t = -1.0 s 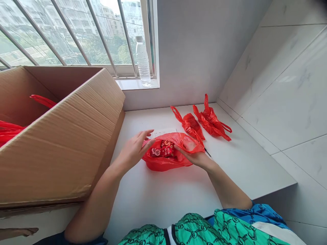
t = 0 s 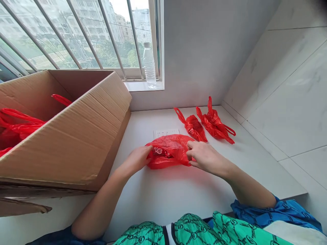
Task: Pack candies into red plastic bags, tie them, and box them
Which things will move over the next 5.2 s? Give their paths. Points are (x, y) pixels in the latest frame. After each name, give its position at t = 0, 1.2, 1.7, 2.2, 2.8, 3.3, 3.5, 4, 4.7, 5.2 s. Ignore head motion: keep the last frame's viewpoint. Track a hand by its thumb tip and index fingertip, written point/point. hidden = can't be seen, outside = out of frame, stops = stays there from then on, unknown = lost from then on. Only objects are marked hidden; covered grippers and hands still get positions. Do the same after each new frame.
red plastic bag of candies: (170, 152) (161, 145) (164, 137) (168, 141) (163, 144) (161, 147) (161, 148) (157, 147) (161, 151) (162, 151)
left hand: (151, 157)/(152, 158) (137, 157)/(128, 159) (142, 117)/(139, 107) (170, 129)/(166, 111) (162, 124)/(162, 131) (165, 128)/(166, 125) (164, 127)/(169, 124) (144, 122)/(142, 120) (162, 144)/(160, 133) (162, 146)/(161, 136)
right hand: (190, 160)/(194, 163) (185, 120)/(183, 108) (174, 122)/(180, 100) (178, 111)/(169, 111) (162, 127)/(161, 113) (166, 129)/(162, 123) (167, 128)/(168, 126) (180, 152)/(183, 156) (161, 154)/(162, 131) (161, 155)/(162, 135)

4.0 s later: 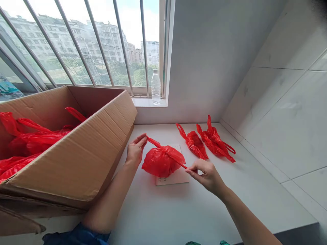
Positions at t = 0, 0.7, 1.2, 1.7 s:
left hand: (151, 136)/(148, 134) (166, 159)/(164, 147) (165, 161)/(164, 150) (165, 163)/(165, 152)
right hand: (186, 168)/(188, 172) (164, 169)/(166, 146) (164, 171)/(166, 149) (163, 171)/(164, 152)

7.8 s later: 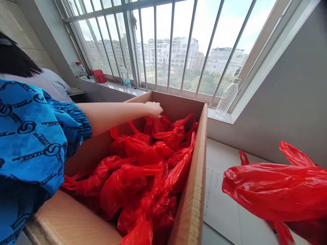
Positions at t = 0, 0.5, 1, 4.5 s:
tied red plastic bag: (157, 126) (161, 121) (154, 126) hidden
left hand: (163, 119)/(163, 116) (165, 115)/(168, 110) (235, 53)/(230, 59) unknown

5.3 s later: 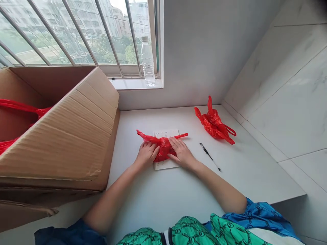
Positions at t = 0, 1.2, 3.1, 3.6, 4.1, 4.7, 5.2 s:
red plastic bag with loose handles: (213, 125) (213, 125) (213, 125) (213, 125) (207, 119) (168, 148) (166, 147)
left hand: (159, 147)/(161, 143) (165, 154)/(165, 143) unknown
right hand: (168, 154)/(167, 139) (166, 154)/(163, 142) (170, 168)/(165, 165) (179, 143)/(175, 142) (212, 125)/(209, 121) (175, 144)/(172, 144) (187, 144)/(183, 141)

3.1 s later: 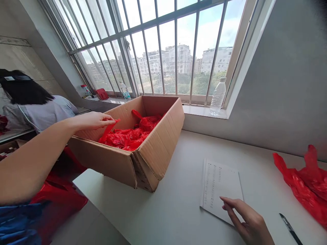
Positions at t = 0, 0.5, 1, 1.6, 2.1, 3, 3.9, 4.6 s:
red plastic bag with loose handles: (304, 191) (304, 191) (312, 175) (227, 182) (227, 179) (242, 193) (225, 186) (226, 191)
right hand: (229, 209)/(222, 201) (248, 185)/(241, 181) outside/(318, 181) (240, 183)/(235, 181) (263, 194)/(256, 186) (257, 197)/(253, 196) (261, 197)/(246, 193) (250, 214)/(256, 198)

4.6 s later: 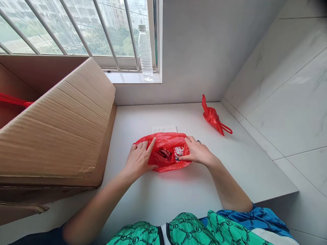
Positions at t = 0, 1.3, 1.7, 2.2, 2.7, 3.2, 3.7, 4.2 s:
red and white wrapped candy: hidden (164, 140) (166, 148) (166, 148) (166, 148) hidden hidden hidden
dark red wrapped candy: hidden hidden hidden hidden (160, 148) (170, 144) (171, 147) (166, 146)
left hand: (156, 164)/(154, 140) (164, 142)/(166, 140) (155, 154)/(155, 152) (157, 163)/(159, 157) (157, 150)/(159, 145) (164, 146)/(164, 143) (165, 147)/(164, 141) (140, 147)/(135, 149)
right hand: (181, 158)/(184, 145) (182, 150)/(180, 139) (182, 150)/(180, 140) (182, 151)/(179, 138) (181, 151)/(179, 139) (174, 146)/(174, 141) (179, 142)/(180, 146) (196, 144)/(204, 151)

